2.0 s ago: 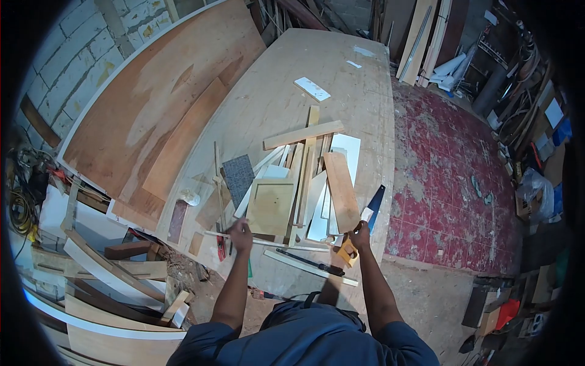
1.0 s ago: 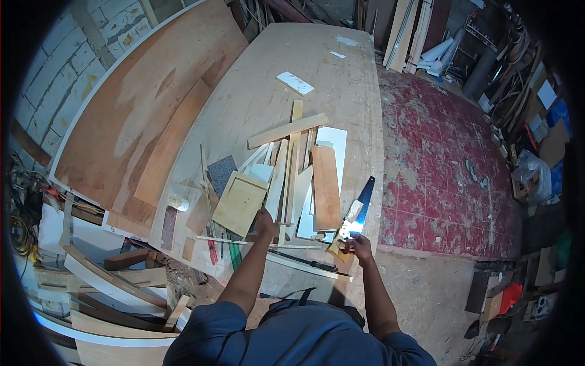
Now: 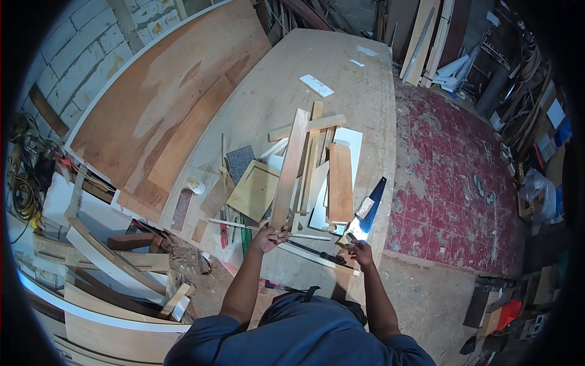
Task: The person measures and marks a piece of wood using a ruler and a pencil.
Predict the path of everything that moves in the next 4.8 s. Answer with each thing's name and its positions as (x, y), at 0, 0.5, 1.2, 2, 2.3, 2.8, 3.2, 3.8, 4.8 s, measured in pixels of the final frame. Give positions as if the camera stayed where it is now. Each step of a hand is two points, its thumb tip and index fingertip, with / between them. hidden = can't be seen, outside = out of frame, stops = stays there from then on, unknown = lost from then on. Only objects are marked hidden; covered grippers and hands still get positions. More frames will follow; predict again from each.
wide brown plywood board: (341, 183) (341, 183) (341, 183) (341, 183) (341, 183) (341, 183) (341, 177) (372, 180) (349, 198)
long wooden batten: (290, 170) (344, 211) (350, 238) (351, 212) (333, 188) (286, 161) (282, 159) stops
left hand: (277, 231)/(287, 218) (300, 254)/(303, 233) (299, 232)/(291, 223) (303, 226)/(294, 215) (288, 223)/(283, 210) (285, 223)/(282, 213) (284, 222)/(281, 213) (287, 223)/(280, 211) (306, 225)/(302, 214)
right hand: (351, 246)/(350, 242) (345, 224)/(347, 211) (356, 231)/(356, 226) (355, 214)/(358, 206) (335, 186)/(335, 181) (306, 168)/(305, 162) (331, 196)/(346, 177) (389, 195)/(368, 180) (361, 231)/(341, 204)

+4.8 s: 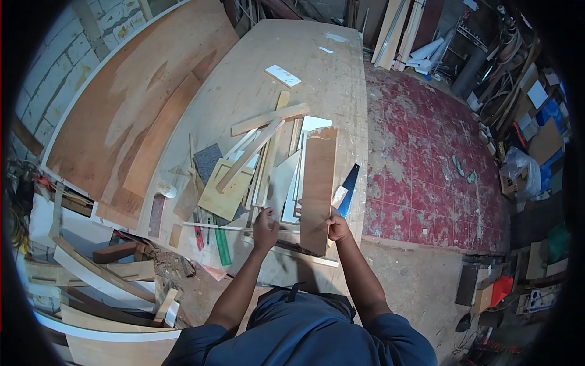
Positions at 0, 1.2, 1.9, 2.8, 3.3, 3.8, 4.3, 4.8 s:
wide brown plywood board: (318, 190) (316, 225) (295, 239) (305, 236) (237, 223) (248, 192) (270, 179) (288, 175)
pale plywood plank: (308, 174) (308, 174) (308, 174) (308, 174) (308, 173) (306, 174) (333, 184) (337, 188)
left hand: (277, 221)/(271, 210) (279, 250)/(280, 243) (249, 241)/(252, 233) (257, 254)/(259, 247) (219, 264)/(217, 254) (228, 235)/(226, 226) (255, 211)/(253, 203) (277, 201)/(269, 196)
right hand: (331, 226)/(309, 198) (335, 231)/(331, 224) (322, 250)/(321, 252) (325, 234)/(328, 230) (305, 212)/(319, 207) (302, 214)/(313, 215) (334, 226)/(331, 219) (341, 244)/(336, 231)

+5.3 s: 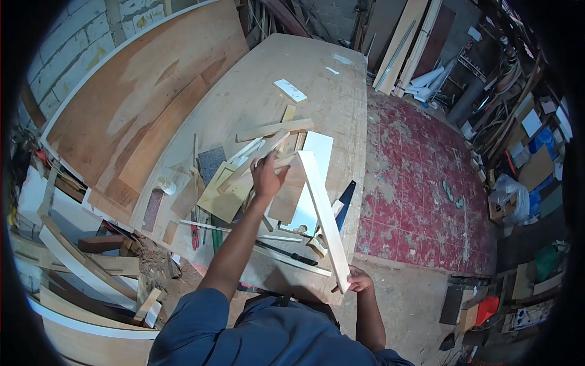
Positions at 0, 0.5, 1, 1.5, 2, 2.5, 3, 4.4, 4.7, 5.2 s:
pale plywood plank: (325, 218) (320, 212) (320, 248) (365, 228) (363, 245) (346, 221) (320, 206) (313, 244) stops
pale plywood plank with splintered end: (282, 162) (222, 192) (213, 214) (227, 219) (289, 193) (287, 198) stops
left hand: (286, 168)/(274, 150) (266, 184)/(257, 172) (251, 219)/(242, 211) (246, 196)/(246, 193) (290, 173)/(284, 160) (317, 252)/(319, 246) (288, 257)/(294, 248) (263, 240)/(263, 233) (264, 240)/(263, 233) (271, 244)/(267, 234)
right hand: (349, 278)/(335, 266) (345, 260)/(340, 244) (351, 273)/(351, 265) (362, 257)/(361, 255) (354, 271)/(353, 269) (341, 245)/(336, 246) (317, 238)/(321, 229) (314, 250)/(314, 245) stops

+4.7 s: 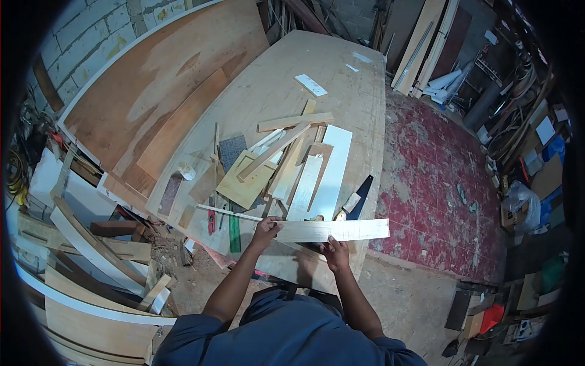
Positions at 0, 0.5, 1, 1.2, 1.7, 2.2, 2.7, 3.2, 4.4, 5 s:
pale plywood plank: (332, 231) (333, 230) (332, 228) (331, 227) (325, 226) (317, 227) (267, 230) (259, 234) (269, 225) (324, 263)
thin black-handled saw blade: (311, 247) (311, 247) (311, 247) hidden hidden hidden (312, 246) (305, 243) (314, 243) (394, 274)
narrow pale wood strip: (304, 247) (304, 247) (304, 247) (304, 247) (304, 247) (304, 247) (304, 247) (304, 247) (275, 230) (263, 227)
left hand: (282, 226)/(281, 219) (288, 230)/(285, 220) (289, 231)/(287, 224) (295, 234)/(295, 230) (303, 237)/(304, 232) (295, 238)/(295, 234) (245, 244)/(244, 241) (236, 247)/(234, 242) (246, 237)/(245, 234) (304, 260)/(304, 260)
right hand: (331, 237)/(330, 232) (331, 237)/(331, 233) (329, 235)/(330, 231) (328, 234)/(329, 231) (324, 234)/(322, 233) (319, 237)/(316, 235) (327, 247)/(326, 251) (318, 249)/(318, 244) (322, 253)/(326, 247) (382, 279)/(376, 282)

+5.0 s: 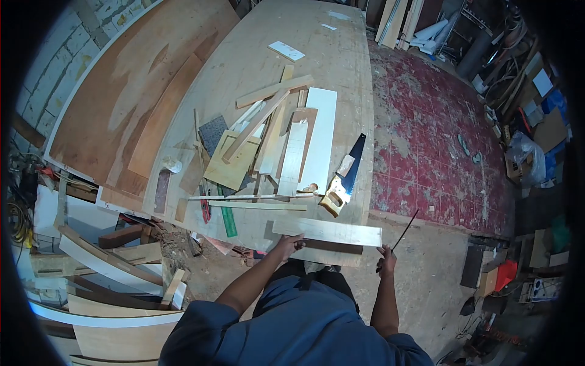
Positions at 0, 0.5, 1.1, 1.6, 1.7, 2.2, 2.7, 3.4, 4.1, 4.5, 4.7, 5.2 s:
yellow framed wooden panel: (231, 160) (231, 160) (231, 160) (231, 160) (231, 160) (231, 160) (231, 160) (226, 159) (213, 152) (208, 139) (214, 134) (206, 147)
pale plywood plank: (327, 231) (332, 238) (302, 233) stops
thin black-handled saw blade: (399, 239) (402, 238) (364, 230) (350, 219) (353, 217) (336, 212) (330, 211) (329, 213) stops
grey patterned laminate sheet: (212, 133) (212, 133) (212, 133) (212, 133) (212, 133) (212, 133) (212, 133) (212, 133) (217, 168) (208, 151) (199, 144) (194, 129)
thin white edging strip: (251, 197) (251, 197) (251, 197) (251, 197) (247, 198) (240, 196) (229, 190) stops
left hand: (302, 235)/(302, 234) (313, 245)/(313, 247) (254, 226)/(254, 227) (211, 206)/(211, 206) (208, 200)/(208, 199) (199, 187)/(196, 187) (206, 185)/(202, 184) (221, 191)/(220, 187) (201, 182)/(201, 179) (183, 151)/(183, 149) (171, 141)/(171, 140) (154, 123)/(155, 121)
right hand: (388, 245)/(382, 248) (383, 245)/(383, 243) (360, 242)/(362, 238) (347, 236)/(347, 234) (348, 236)/(348, 234) (333, 227)/(333, 224) (326, 227)/(325, 224) stops

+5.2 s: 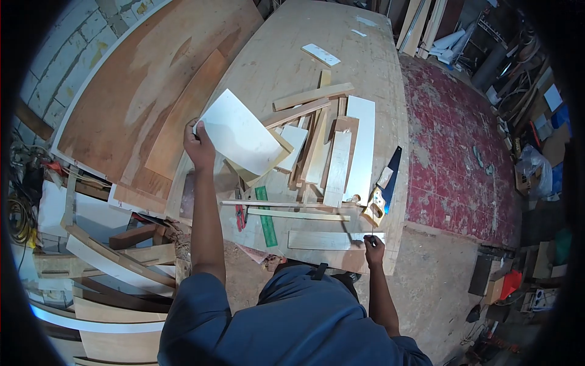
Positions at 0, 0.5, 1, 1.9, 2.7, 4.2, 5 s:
thin black-handled saw blade: (373, 227) (371, 225) (361, 217) (362, 231) (360, 222) (358, 182) (362, 189)
grey patterned laminate sheet: (239, 132) (248, 121) (245, 140) stops
narrow plywood stick: hidden hidden hidden hidden (297, 164) (337, 175) (339, 186)
left hand: (201, 122)/(201, 120) (240, 133)/(239, 128) (292, 211)/(291, 201) (283, 172)/(277, 173) (281, 193)/(280, 200) (325, 234)/(323, 232) (324, 242)/(328, 246)
right hand: (366, 241)/(365, 237) (364, 238)/(364, 235) (357, 237)/(357, 234) (356, 250)/(357, 247) (354, 244)/(354, 240) (331, 206)/(334, 210) (331, 215)/(339, 214)

